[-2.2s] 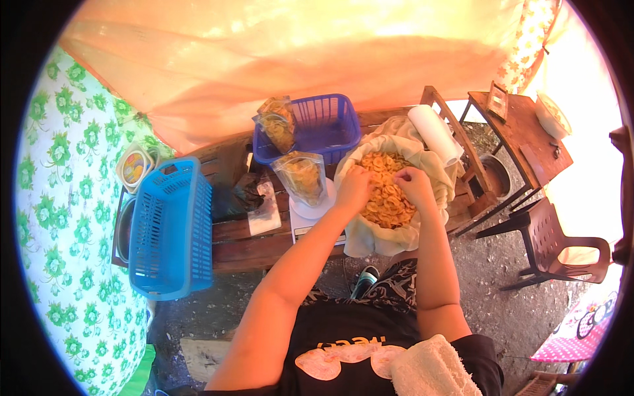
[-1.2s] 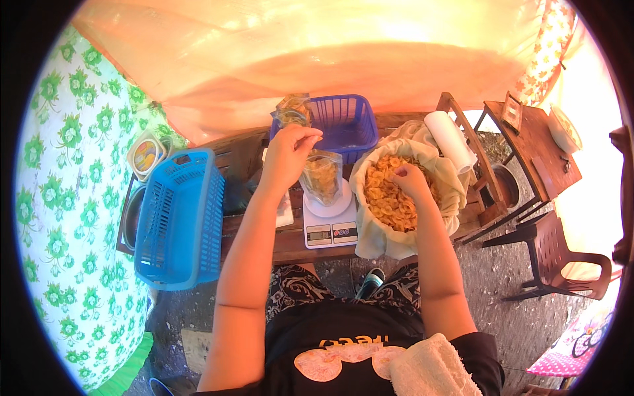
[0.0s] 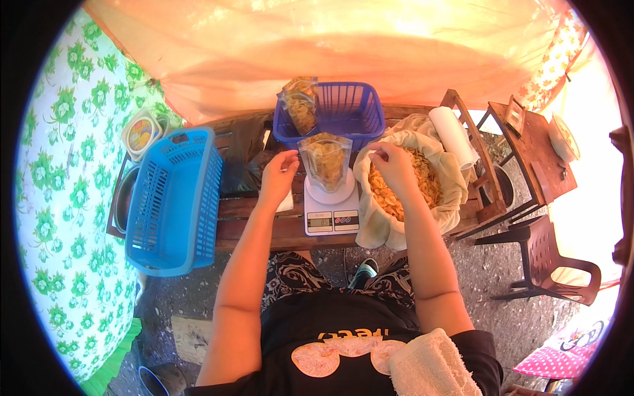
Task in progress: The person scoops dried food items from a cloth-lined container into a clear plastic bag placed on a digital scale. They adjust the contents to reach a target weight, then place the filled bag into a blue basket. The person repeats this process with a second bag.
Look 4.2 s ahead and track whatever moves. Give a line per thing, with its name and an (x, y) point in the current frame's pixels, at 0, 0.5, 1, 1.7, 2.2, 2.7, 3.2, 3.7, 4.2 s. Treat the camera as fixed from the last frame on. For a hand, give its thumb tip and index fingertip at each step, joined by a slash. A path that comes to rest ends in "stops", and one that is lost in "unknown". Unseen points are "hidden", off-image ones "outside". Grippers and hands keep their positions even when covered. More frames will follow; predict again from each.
left hand: (296, 164)/(295, 154) (313, 162)/(310, 163) (314, 177)/(317, 173) (314, 175)/(316, 168) (329, 177)/(322, 152) (325, 175)/(315, 146) (315, 173)/(292, 146) (306, 171)/(286, 148) (307, 169)/(289, 146)
right hand: (374, 154)/(372, 147) (348, 157)/(349, 154) (350, 163)/(351, 162) (356, 161)/(354, 161) (364, 163)/(363, 159) (403, 170)/(409, 165) (398, 156)/(399, 148) (391, 137)/(390, 131) (371, 134)/(368, 126)

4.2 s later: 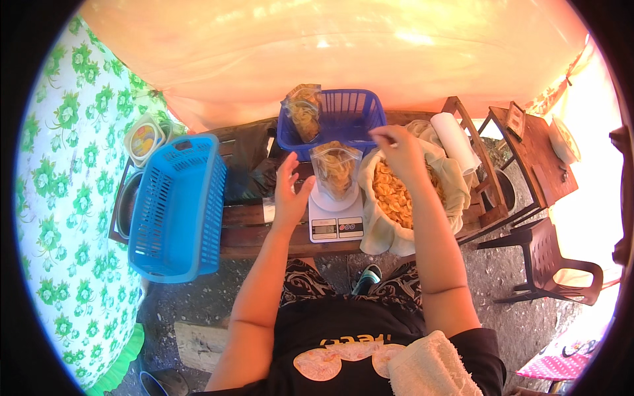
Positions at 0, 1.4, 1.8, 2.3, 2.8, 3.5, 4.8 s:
left hand: (312, 177)/(294, 154) (345, 210)/(348, 195) (346, 210)/(352, 197) (331, 203)/(337, 193) (313, 193)/(316, 184) (291, 177)/(284, 161) (296, 179)/(290, 164)
right hand: (375, 142)/(372, 134) (383, 185)/(376, 180) (397, 184)/(393, 175) (385, 193)/(388, 184) (398, 178)/(397, 171) (391, 146)/(392, 140) (403, 177)/(405, 169)

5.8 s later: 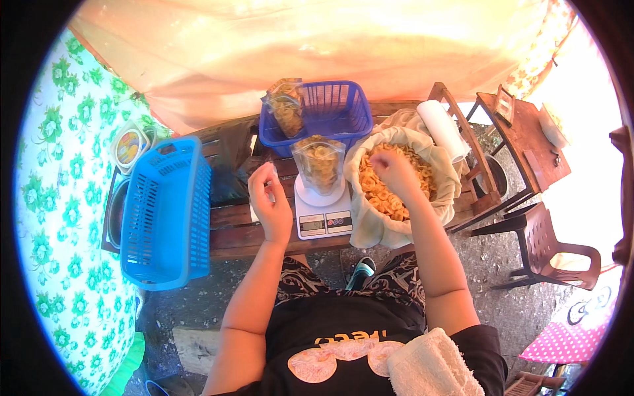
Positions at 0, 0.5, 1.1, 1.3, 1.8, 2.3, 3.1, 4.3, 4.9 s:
yellow banana chip: hidden hidden hidden hidden (402, 169) (316, 130) hidden hidden hidden
left hand: (276, 179)/(272, 165) (297, 191)/(298, 179) (341, 205)/(348, 194) (336, 205)/(343, 194) (306, 202)/(310, 190) (280, 177)/(278, 163) (271, 181)/(268, 168) (290, 191)/(292, 181) (310, 200)/(313, 189)
right hand: (372, 165)/(371, 159) (404, 180)/(402, 178) (399, 183)/(400, 177) (400, 178)/(403, 177) (396, 175)/(398, 172) (324, 144)/(324, 139) (389, 199)/(387, 190) (399, 183)/(405, 178) (393, 183)/(397, 179)

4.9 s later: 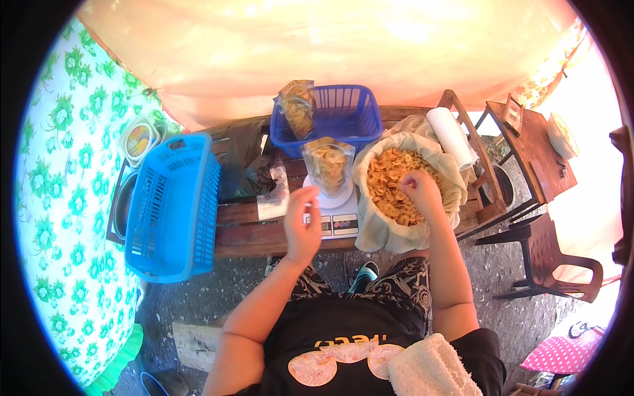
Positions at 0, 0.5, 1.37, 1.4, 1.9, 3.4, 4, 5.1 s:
yellow banana chip: (404, 186) (382, 190) (390, 191) (390, 190) (332, 134) hidden hidden hidden
left hand: (318, 201)/(321, 191) (376, 190)/(378, 183) (381, 195)/(385, 187) (381, 196)/(385, 187) (328, 142)/(334, 131) (349, 200)/(359, 191) (298, 162)/(286, 143) (301, 159)/(299, 149)
right hand: (400, 188)/(404, 184) (391, 202)/(391, 195) (391, 204)/(394, 199) (391, 204)/(393, 200) (414, 194)/(414, 190) (411, 192)/(410, 188) (332, 139)/(328, 133) (385, 168)/(386, 159)

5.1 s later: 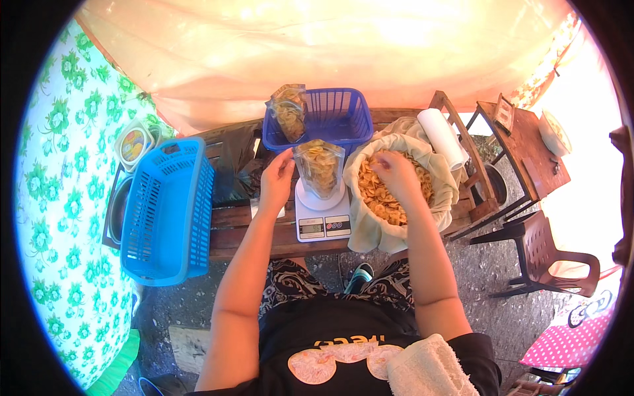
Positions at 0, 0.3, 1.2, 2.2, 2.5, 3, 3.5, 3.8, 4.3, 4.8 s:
clear plastic bag of banana chips: (320, 167) (319, 162) (316, 166) (263, 217) (262, 217) (322, 170) stops
left hand: (293, 162)/(291, 152) (299, 161)/(298, 157) (303, 172)/(300, 155) (272, 232)/(263, 208) (271, 230)/(263, 209) (325, 183)/(321, 166) (324, 185)/(312, 155) (323, 185)/(312, 156) (317, 187)/(304, 158) (318, 187)/(304, 157)
right hand: (376, 169)/(378, 161) (339, 157)/(342, 155) (344, 166)/(344, 158) (283, 213)/(284, 207) (281, 216)/(283, 211) (346, 167)/(346, 163) (397, 197)/(405, 181) (410, 183)/(409, 168) (408, 182)/(409, 177) (381, 150)/(383, 148)

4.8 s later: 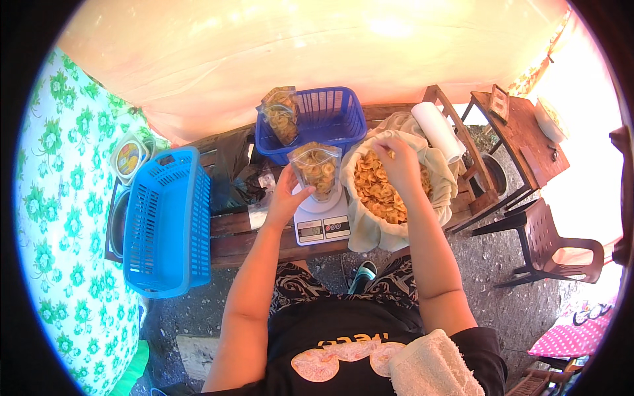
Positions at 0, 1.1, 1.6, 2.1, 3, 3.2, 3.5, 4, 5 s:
yellow banana chip: hidden hidden (410, 184) (330, 137) hidden hidden hidden hidden hidden
left hand: (314, 189)/(298, 160) (294, 181)/(278, 157) (291, 182)/(277, 161) (302, 178)/(288, 155) (291, 181)/(280, 161) (286, 182)/(276, 162) unknown
right hand: (375, 149)/(377, 146) (410, 182)/(410, 180) (410, 188)/(410, 177) (339, 140)/(333, 133) (402, 187)/(403, 178) (404, 182)/(402, 173) (405, 184)/(401, 172) (407, 177)/(404, 170) (389, 203)/(395, 182)

